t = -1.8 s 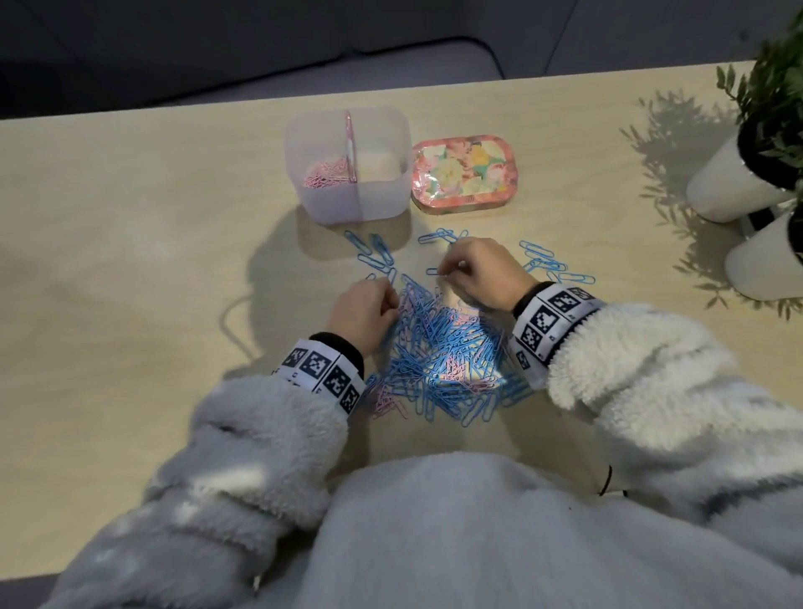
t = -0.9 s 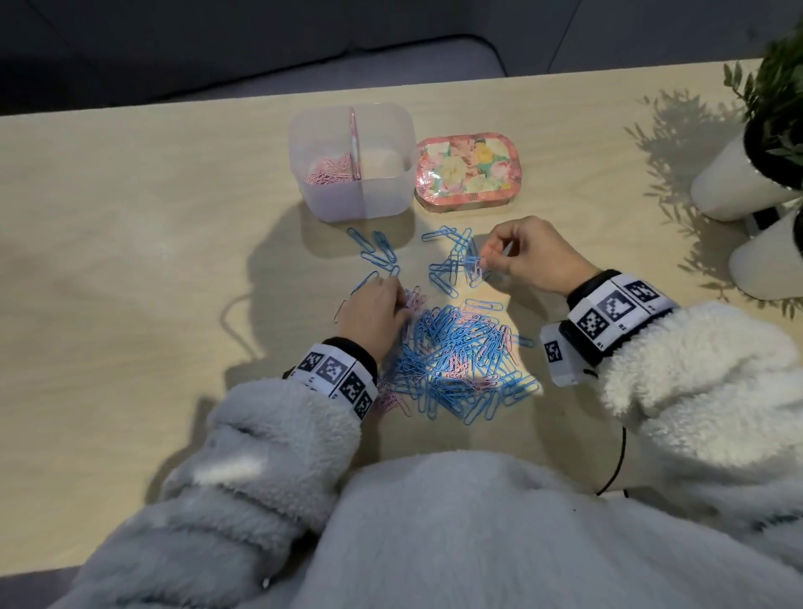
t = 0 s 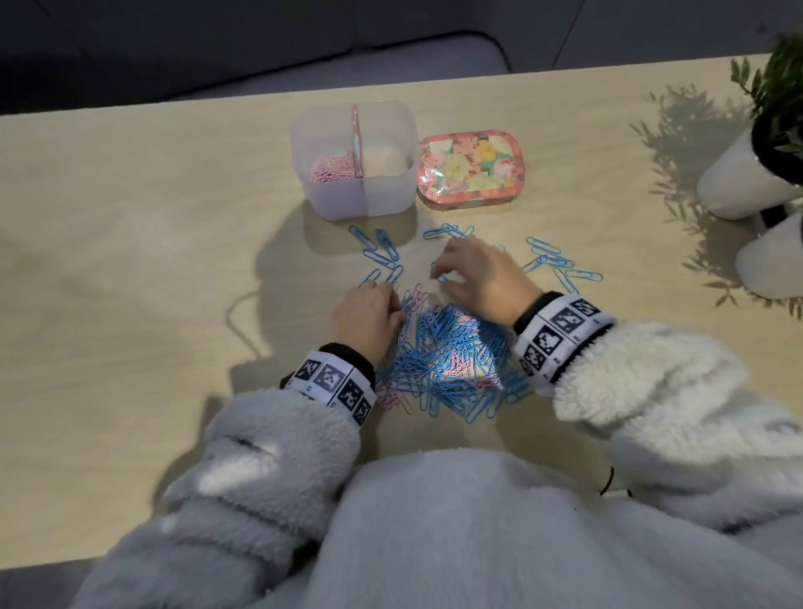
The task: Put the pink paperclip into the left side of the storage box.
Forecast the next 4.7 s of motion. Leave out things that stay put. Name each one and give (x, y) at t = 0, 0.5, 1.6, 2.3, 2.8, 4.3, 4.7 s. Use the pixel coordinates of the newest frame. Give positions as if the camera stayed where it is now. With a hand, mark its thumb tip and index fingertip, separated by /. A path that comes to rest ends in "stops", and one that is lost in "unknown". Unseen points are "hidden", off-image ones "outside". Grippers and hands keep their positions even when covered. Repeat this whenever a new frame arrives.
pink paperclip: hidden hidden hidden hidden (421, 277) (454, 263) hidden
left hand: (403, 310)/(393, 307) (384, 304)/(376, 305) (380, 297)/(380, 294) (315, 183)/(322, 182) (343, 291)/(336, 288) (360, 308)/(359, 311) (379, 319)/(365, 320)
right hand: (447, 281)/(434, 276) (412, 299)/(396, 290) (420, 301)/(420, 300) (372, 170)/(371, 175) (400, 208)/(385, 212) (461, 273)/(448, 261) (423, 307)/(436, 305)

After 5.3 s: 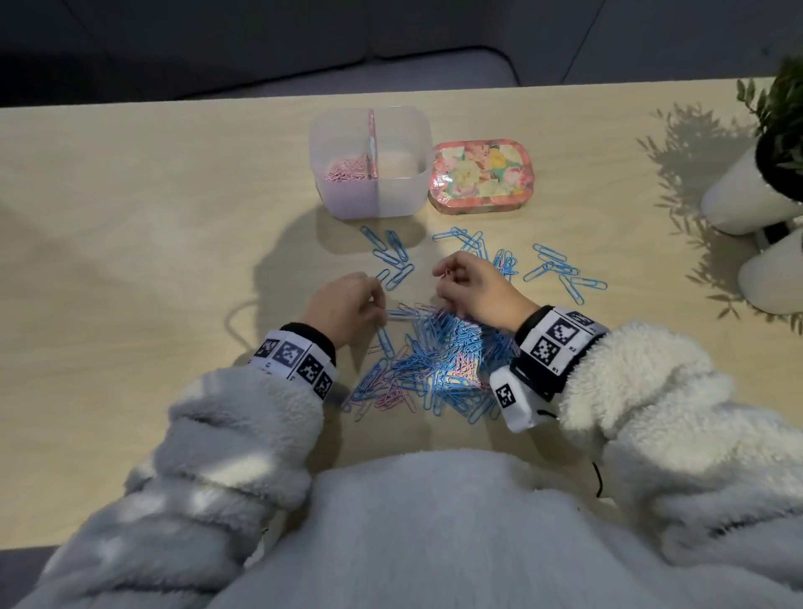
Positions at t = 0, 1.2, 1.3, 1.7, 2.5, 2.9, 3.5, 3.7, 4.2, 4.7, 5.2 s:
pink paperclip: (500, 266) (500, 266) (500, 266) (500, 266) (500, 266) (500, 266) (500, 266) (487, 262) (451, 250) (429, 260) (449, 296)
blue paperclip: hidden hidden hidden hidden (500, 308) (500, 308) (500, 308) (500, 308) (500, 308) (491, 309) (504, 291)
left hand: (384, 310)/(379, 306) (360, 262)/(362, 263) (344, 209)/(352, 205) (337, 144)/(352, 145) (428, 326)/(439, 325) (450, 325)/(435, 308) (469, 289)/(470, 288) (518, 273)/(490, 273) (461, 261)/(460, 257) (424, 242)/(434, 258) (468, 304)/(459, 308)
right hand: (441, 284)/(437, 278) (416, 303)/(424, 304) (416, 303)/(422, 305) (407, 181)/(405, 188) (518, 264)/(506, 264) (467, 324)/(469, 316) (552, 285)/(546, 277) (567, 277)/(569, 286) (549, 273)/(527, 282) (496, 307)/(500, 311) (519, 290)/(518, 292)

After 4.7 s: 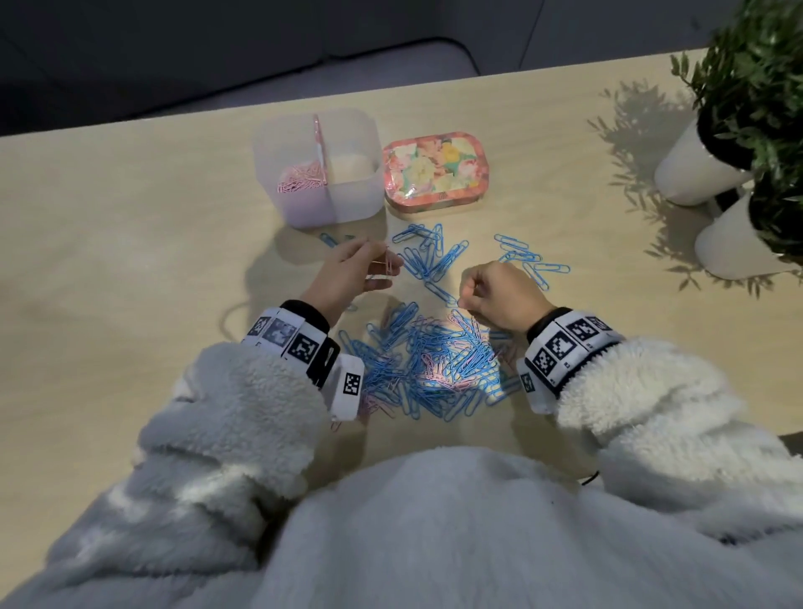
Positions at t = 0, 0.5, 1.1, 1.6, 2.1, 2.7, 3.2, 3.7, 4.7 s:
pink paperclip: (386, 262) (412, 296) hidden hidden (428, 295) hidden hidden hidden hidden
blue paperclip: (459, 304) (470, 284) hidden hidden hidden hidden hidden hidden hidden
left hand: (381, 245)/(391, 261) (433, 302)/(425, 307) (423, 321)/(422, 306) (422, 307)/(423, 303) (442, 303)/(443, 306) (457, 316)/(454, 302) (437, 314)/(431, 308) (365, 215)/(368, 212) (340, 305)/(352, 298)
right hand: (462, 302)/(467, 306) (483, 283)/(482, 285) (510, 270)/(511, 273) (500, 283)/(509, 289) (457, 317)/(470, 319) (485, 317)/(493, 318) (478, 294)/(480, 292) (458, 302)/(465, 306) (285, 145)/(276, 147)

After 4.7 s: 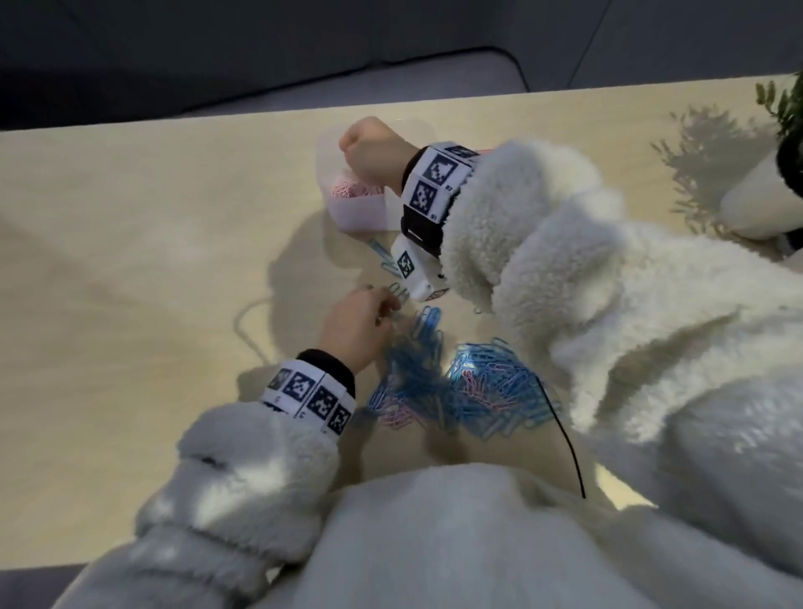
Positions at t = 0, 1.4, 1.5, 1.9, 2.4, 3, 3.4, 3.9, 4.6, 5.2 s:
left hand: (385, 313)/(396, 306) (482, 350)/(480, 362) (487, 352)/(490, 364) (473, 347)/(482, 340) (469, 322)/(484, 332) (485, 311)/(478, 297) (500, 342)/(490, 336) (491, 340)/(479, 337) (490, 358)/(479, 335) (493, 337)/(491, 338)
right hand: (347, 151)/(339, 153) (525, 368)/(538, 362) (516, 384)/(526, 365) (563, 319)/(562, 313) (564, 326)/(561, 327) (538, 295)/(542, 293) (566, 294)/(554, 290) (523, 330)/(537, 340) (538, 335)/(540, 348) (606, 354)/(595, 349)

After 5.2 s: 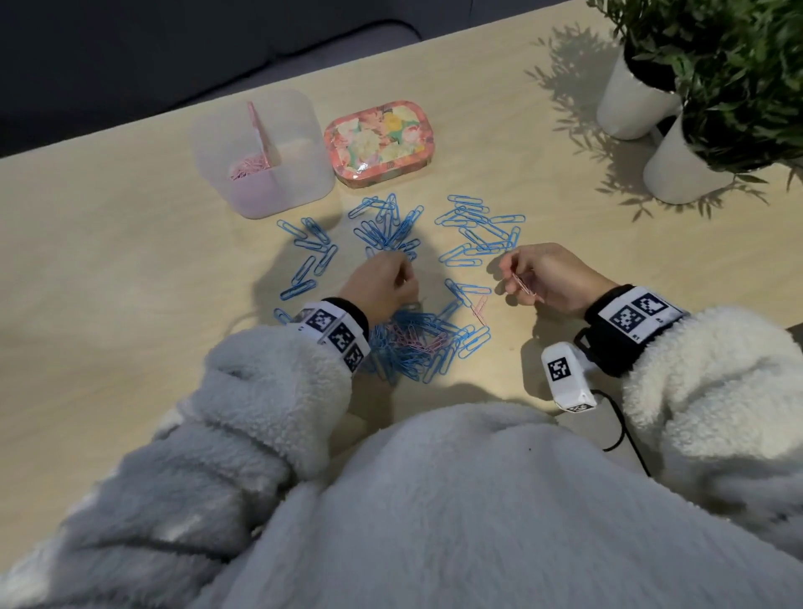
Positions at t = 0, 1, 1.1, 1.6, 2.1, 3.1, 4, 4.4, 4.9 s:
small bunch of pink paperclips: (523, 284) (483, 297) (479, 298) (482, 274) hidden hidden (276, 136) hidden hidden
left hand: (412, 282)/(411, 283) (409, 284)/(431, 292) (400, 280)/(423, 288) (408, 317)/(409, 313) (370, 291)/(378, 297) (390, 300)/(384, 304) (221, 135)/(219, 126) (220, 227)/(231, 210) (377, 299)/(367, 291)
right hand: (517, 271)/(504, 268) (478, 310)/(479, 288) (480, 304)/(481, 295) (490, 274)/(482, 272) (433, 282)/(447, 306) (410, 311)/(419, 309) (258, 117)/(242, 116) (275, 121)/(254, 122) (396, 294)/(393, 294)

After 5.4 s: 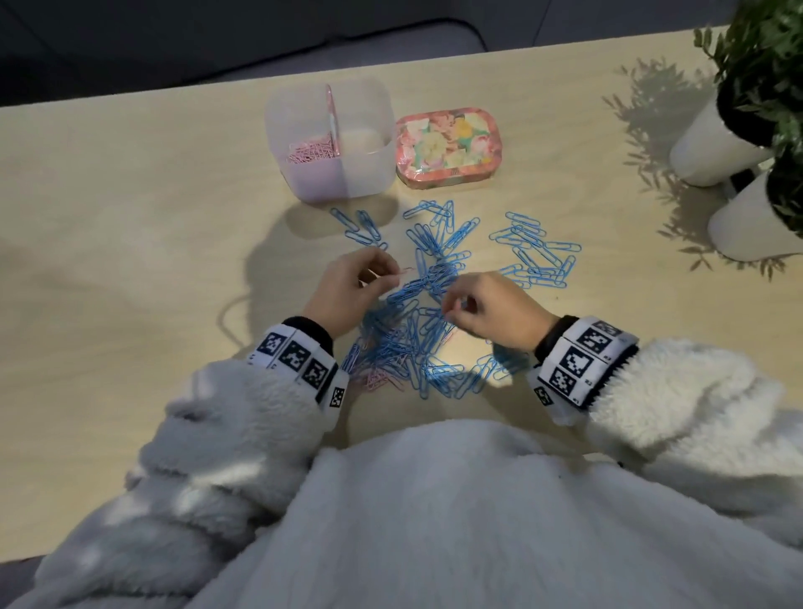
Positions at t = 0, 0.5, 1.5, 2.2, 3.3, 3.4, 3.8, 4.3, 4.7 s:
left hand: (396, 278)/(399, 273) (367, 253)/(349, 276) (372, 332)/(373, 330) (374, 343)/(363, 343) (365, 330)/(358, 330) (368, 331)/(359, 334) (336, 322)/(340, 339) (332, 334)/(324, 356) (387, 379)/(369, 377)
right hand: (447, 316)/(446, 317) (486, 285)/(481, 289) (476, 302)/(468, 297) (446, 331)/(452, 332) (423, 348)/(426, 344) (425, 345)/(430, 344) (430, 311)/(417, 304) (430, 357)/(423, 361) (389, 373)/(398, 363)

